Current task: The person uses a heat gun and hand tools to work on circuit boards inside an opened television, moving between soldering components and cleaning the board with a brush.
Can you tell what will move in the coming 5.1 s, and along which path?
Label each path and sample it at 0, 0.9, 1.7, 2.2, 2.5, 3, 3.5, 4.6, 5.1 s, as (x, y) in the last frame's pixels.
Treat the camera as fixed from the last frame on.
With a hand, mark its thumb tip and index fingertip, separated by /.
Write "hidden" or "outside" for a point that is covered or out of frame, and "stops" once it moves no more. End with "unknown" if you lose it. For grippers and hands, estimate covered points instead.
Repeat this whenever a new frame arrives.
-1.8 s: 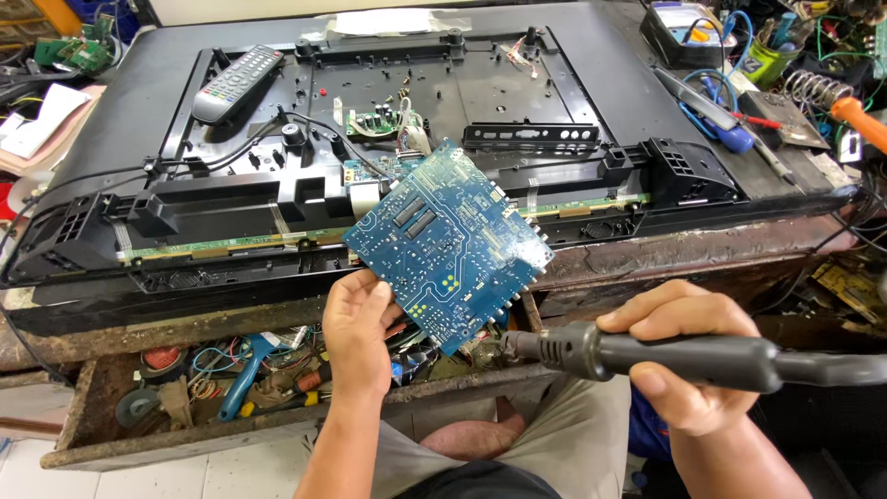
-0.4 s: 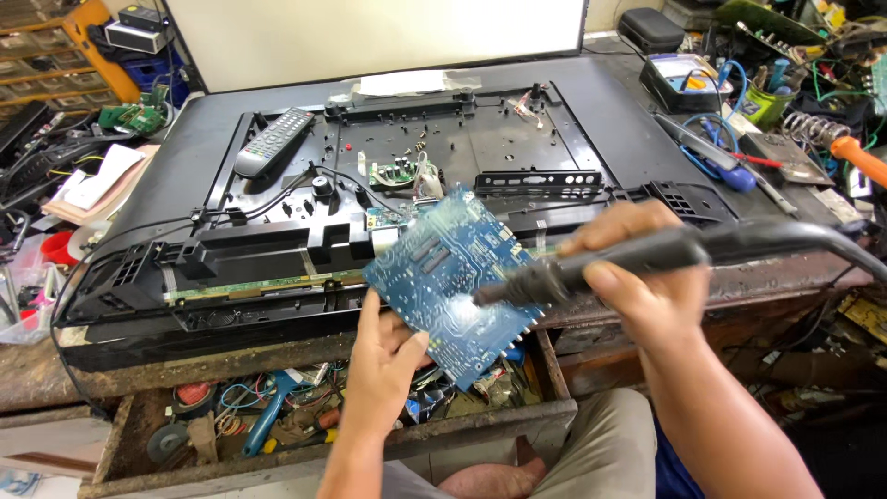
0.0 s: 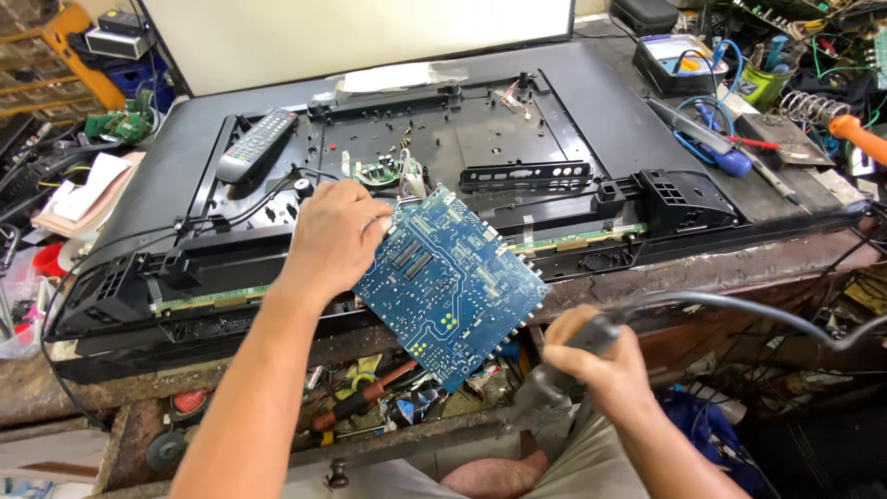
blue circuit board: (448, 287) (450, 299) (519, 298) (520, 287) (521, 285) (523, 279) (526, 274) (526, 272) (488, 287)
black heat gun with hose: (561, 371) (517, 374) (605, 338) (711, 430) (623, 399) (664, 298) (635, 287) (621, 283) outside
left hand: (382, 226)/(392, 218) (351, 202)/(361, 221) (438, 339)/(446, 318) (440, 349)/(443, 315) (452, 364)/(447, 313) (451, 345)/(451, 294) (451, 333)/(451, 285) (452, 330)/(451, 283) (423, 354)/(422, 310)
right hand: (550, 357)/(560, 356) (506, 353)/(528, 351) (595, 324)/(581, 309) (748, 487)/(698, 397) (621, 463)/(623, 402) (645, 303)/(666, 273) (611, 293)/(635, 265) (596, 288)/(618, 265) outside

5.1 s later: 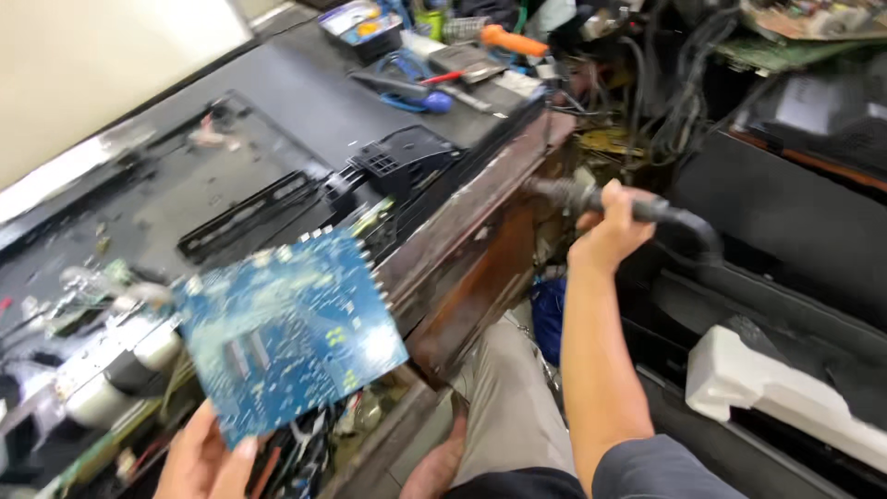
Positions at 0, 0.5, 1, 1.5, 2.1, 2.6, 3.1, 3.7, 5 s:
blue circuit board: (288, 333) (258, 340) (286, 334) (296, 317) (288, 322) stops
black heat gun with hose: (599, 201) (563, 248) (569, 207) (367, 319) (328, 318) (325, 322) stops
left hand: (253, 448)/(228, 404) (246, 449)/(237, 407) (247, 452)/(200, 419) (255, 432)/(216, 395) stops
right hand: (616, 194)/(621, 207) (573, 244)/(576, 254) (571, 198)/(588, 202) (348, 347)/(352, 306) (300, 344)/(308, 314) stops

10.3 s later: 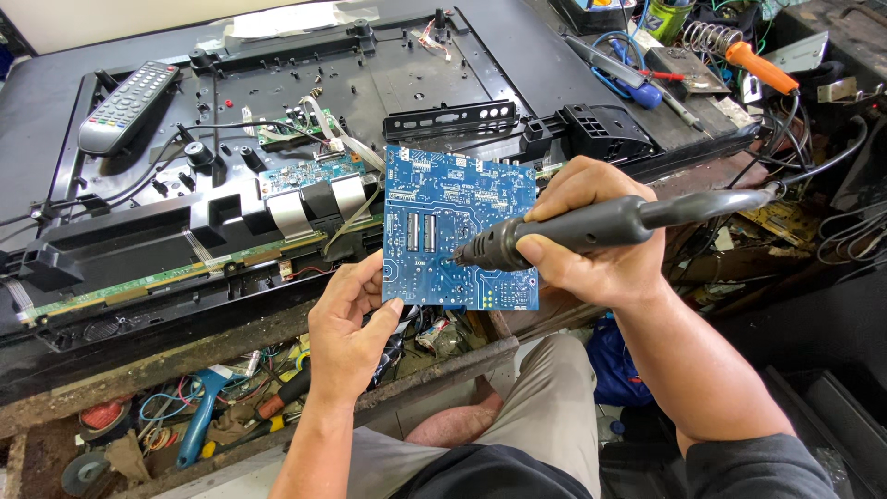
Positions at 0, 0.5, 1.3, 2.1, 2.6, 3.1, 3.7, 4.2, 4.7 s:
black heat gun with hose: (553, 237) (545, 240) (553, 277) (554, 279) (554, 280) (554, 279) (563, 280) (552, 280) (550, 280)
right hand: (524, 247)/(541, 222) (516, 249)/(532, 226) (525, 294)/(541, 270) (523, 293)/(542, 273) (523, 296)/(539, 276) (521, 296)/(540, 274) (530, 295)/(552, 271) (519, 295)/(537, 274) (517, 295)/(535, 274)

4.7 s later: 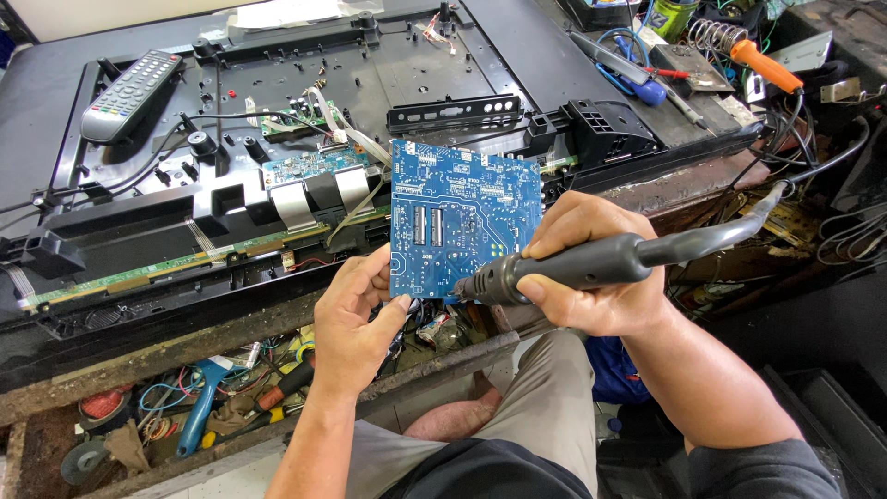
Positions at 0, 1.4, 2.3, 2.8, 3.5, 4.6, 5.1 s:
black heat gun with hose: (553, 272) (556, 271) (557, 272) (553, 274) (559, 274) (577, 274) (570, 273)
right hand: (520, 286)/(539, 265) (521, 284)/(540, 265) (522, 286)/(541, 267) (520, 289)/(539, 267) (525, 288)/(545, 268) (545, 285)/(567, 265) (538, 286)/(559, 265)

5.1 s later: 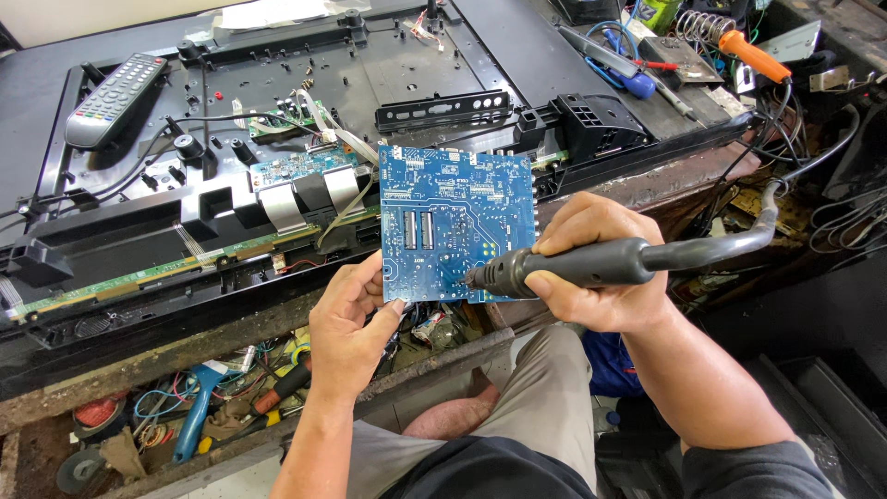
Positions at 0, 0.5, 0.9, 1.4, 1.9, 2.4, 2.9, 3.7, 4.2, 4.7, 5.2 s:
black heat gun with hose: (560, 269) (557, 271) (562, 269) (564, 271) (566, 270) (563, 270) (564, 271) (568, 256) (548, 232) (590, 208) (590, 221)
right hand: (528, 283)/(549, 261) (526, 286)/(547, 264) (529, 283)/(550, 262) (533, 287)/(553, 266) (534, 284)/(557, 262) (531, 284)/(554, 261) (533, 287)/(554, 263) (540, 269)/(558, 246) (520, 241)/(538, 221) (559, 211)/(583, 191) (565, 223)/(586, 204)

